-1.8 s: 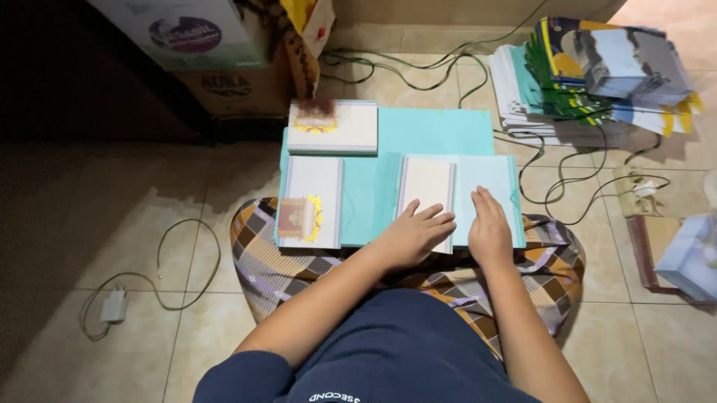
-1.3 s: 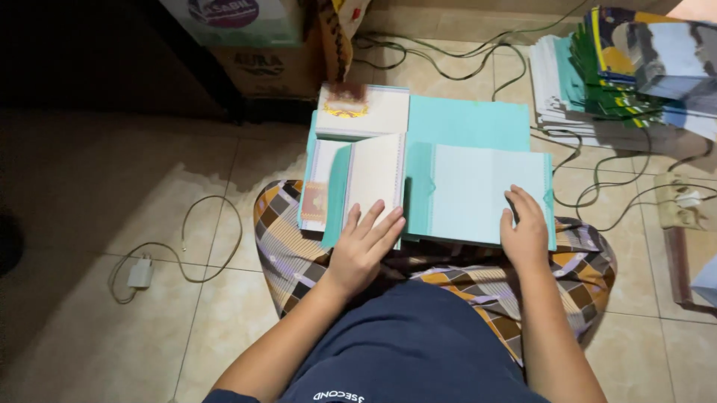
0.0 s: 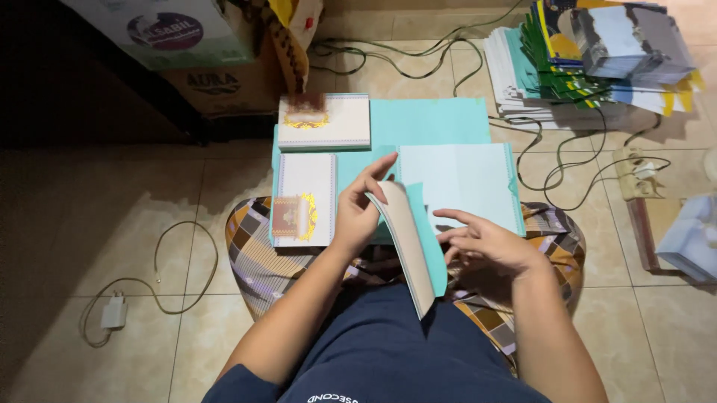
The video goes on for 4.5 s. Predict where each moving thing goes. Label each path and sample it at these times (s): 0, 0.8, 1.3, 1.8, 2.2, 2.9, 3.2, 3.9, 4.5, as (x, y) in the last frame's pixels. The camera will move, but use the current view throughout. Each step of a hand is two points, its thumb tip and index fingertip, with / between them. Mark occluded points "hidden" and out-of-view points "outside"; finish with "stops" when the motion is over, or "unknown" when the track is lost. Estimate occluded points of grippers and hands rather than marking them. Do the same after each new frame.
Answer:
cream and teal invitation card with gold emblem: (411, 244) (405, 196) stops
left hand: (388, 193)/(383, 204) (415, 182)/(418, 157) (421, 193)/(424, 166) (419, 193)/(423, 165) (420, 192)/(421, 163) (418, 191)/(419, 164) (417, 191)/(418, 163) (408, 190)/(413, 172) (417, 189)/(423, 175)
right hand: (455, 238)/(439, 212) (429, 221)/(428, 210) (441, 211)/(429, 183) (440, 180)/(428, 155) (442, 218)/(432, 190) (441, 221)/(435, 194) (439, 179)/(433, 152) (404, 248)/(426, 208) (446, 220)/(454, 180)

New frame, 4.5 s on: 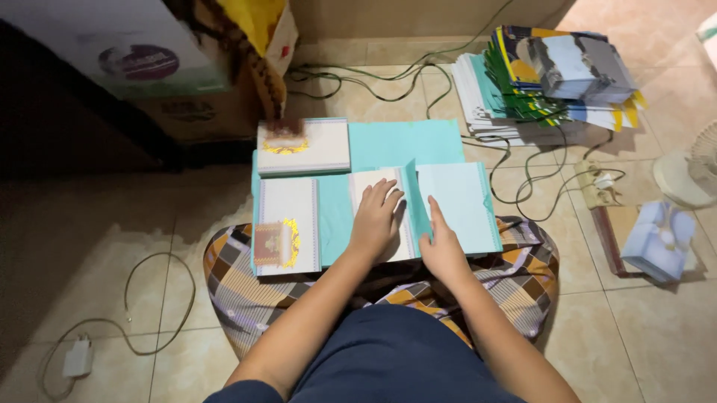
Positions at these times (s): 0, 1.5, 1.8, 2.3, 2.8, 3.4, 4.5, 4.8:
cream and teal invitation card with gold emblem: (385, 214) (379, 216) (380, 216) (380, 216) (381, 216) (382, 216) (397, 220) (329, 216)
left hand: (396, 209)/(402, 196) (398, 209)/(393, 182) (397, 208)/(390, 181) (394, 208)/(389, 181) (394, 209)/(388, 182) (404, 221)/(405, 194) (345, 239)/(341, 222) (292, 241)/(291, 234)
right hand: (426, 239)/(431, 199) (412, 217)/(403, 193) (412, 226)/(403, 202) (414, 239)/(405, 212) (403, 196)/(396, 173) (423, 249)/(411, 234) (411, 231)/(411, 216) (402, 225)/(394, 219)

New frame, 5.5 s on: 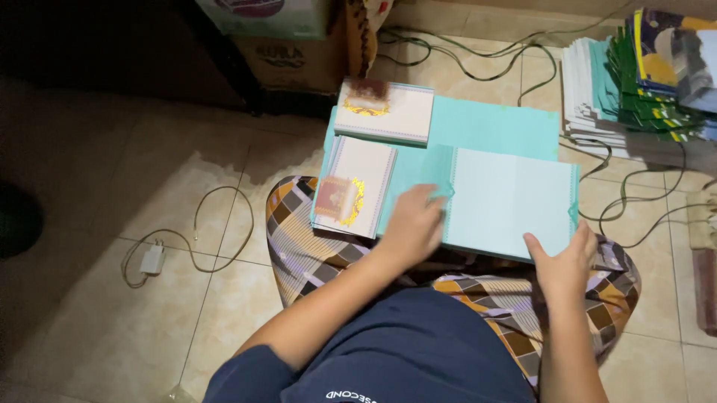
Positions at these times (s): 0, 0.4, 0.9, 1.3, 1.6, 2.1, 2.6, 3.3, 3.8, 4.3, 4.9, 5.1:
cream and teal invitation card with gold emblem: (501, 204) (535, 203) (553, 193) (554, 194) (510, 196) (498, 200) (497, 205) (494, 199) stops
left hand: (437, 215)/(440, 199) (511, 224)/(523, 200) (517, 206)/(520, 196) (516, 212)/(515, 193) (477, 184)/(470, 146) (493, 205)/(505, 183) (504, 186)/(512, 162) (501, 188)/(503, 161) stops
right hand: (531, 237)/(584, 222) (531, 242)/(580, 230) (520, 246)/(522, 222) (511, 248)/(526, 231) (504, 238)/(507, 216) (515, 222)/(510, 195) (517, 230)/(514, 200) (513, 199)/(513, 173) (513, 197)/(506, 171) (508, 233)/(503, 203) (515, 184)/(514, 157) (513, 219)/(509, 191)

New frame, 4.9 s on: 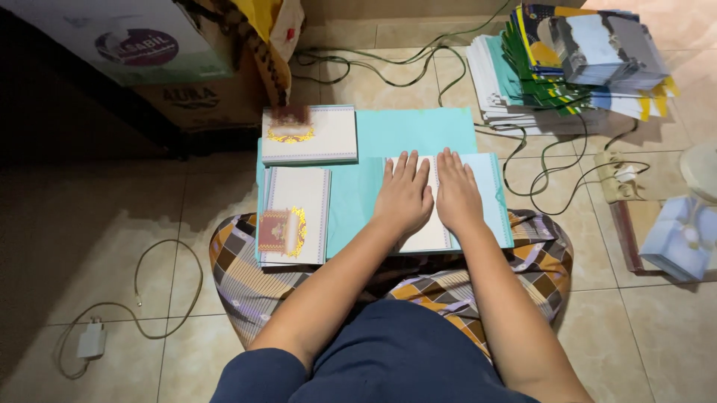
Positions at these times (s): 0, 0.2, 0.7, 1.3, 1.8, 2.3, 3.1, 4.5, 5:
left hand: (429, 189)/(426, 162) (429, 190)/(426, 162) (427, 189)/(424, 162) (428, 189)/(425, 163) (430, 185)/(428, 160) (438, 190)/(440, 166) (440, 185)/(444, 162) (422, 172)/(424, 153) (425, 177)/(436, 158)
right hand: (444, 182)/(438, 157) (448, 215)/(440, 189) (445, 186)/(441, 160) (452, 225)/(446, 198) (445, 191)/(442, 168) (450, 224)/(445, 198) (453, 242)/(448, 216) (443, 188)/(433, 166) (438, 216)/(440, 214)

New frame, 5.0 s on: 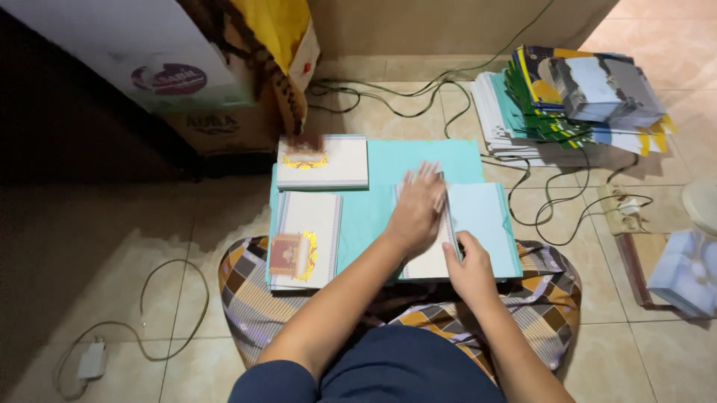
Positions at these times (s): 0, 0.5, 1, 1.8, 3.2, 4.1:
cream and teal invitation card with gold emblem: (425, 232) (439, 200) (422, 229) (413, 228) stops
left hand: (436, 205)/(446, 188) (398, 203)/(398, 197) (428, 233)/(433, 212) (426, 229)/(428, 203) (425, 222)/(427, 195) (440, 217)/(446, 193)
right hand: (447, 244)/(449, 242) (479, 228)/(501, 207) (444, 240)/(445, 233) (439, 232)/(432, 207) (444, 266)/(434, 236) (448, 272)/(440, 243)

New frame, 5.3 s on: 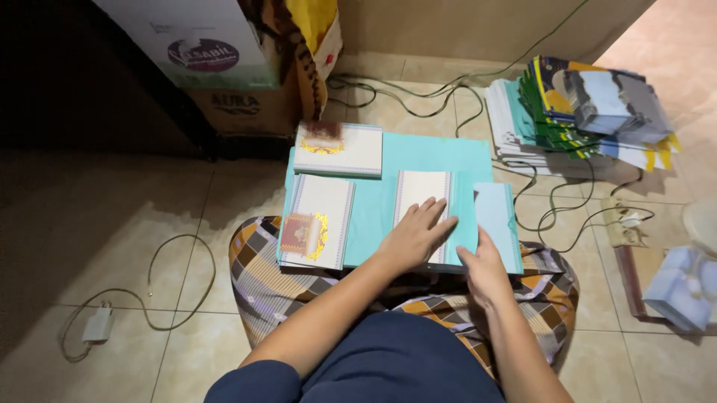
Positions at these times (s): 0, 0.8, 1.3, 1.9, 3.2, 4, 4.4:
left hand: (444, 234)/(455, 217) (440, 237)/(448, 214) (439, 231)/(440, 204) (444, 216)/(443, 191) (442, 226)/(441, 199) (457, 246)/(454, 211) (429, 187)/(420, 166)
right hand: (458, 248)/(472, 221) (444, 239)/(452, 219) (447, 252)/(447, 226) (449, 235)/(449, 210) (451, 219)/(448, 196) (477, 228)/(471, 211) (478, 228)/(475, 212)

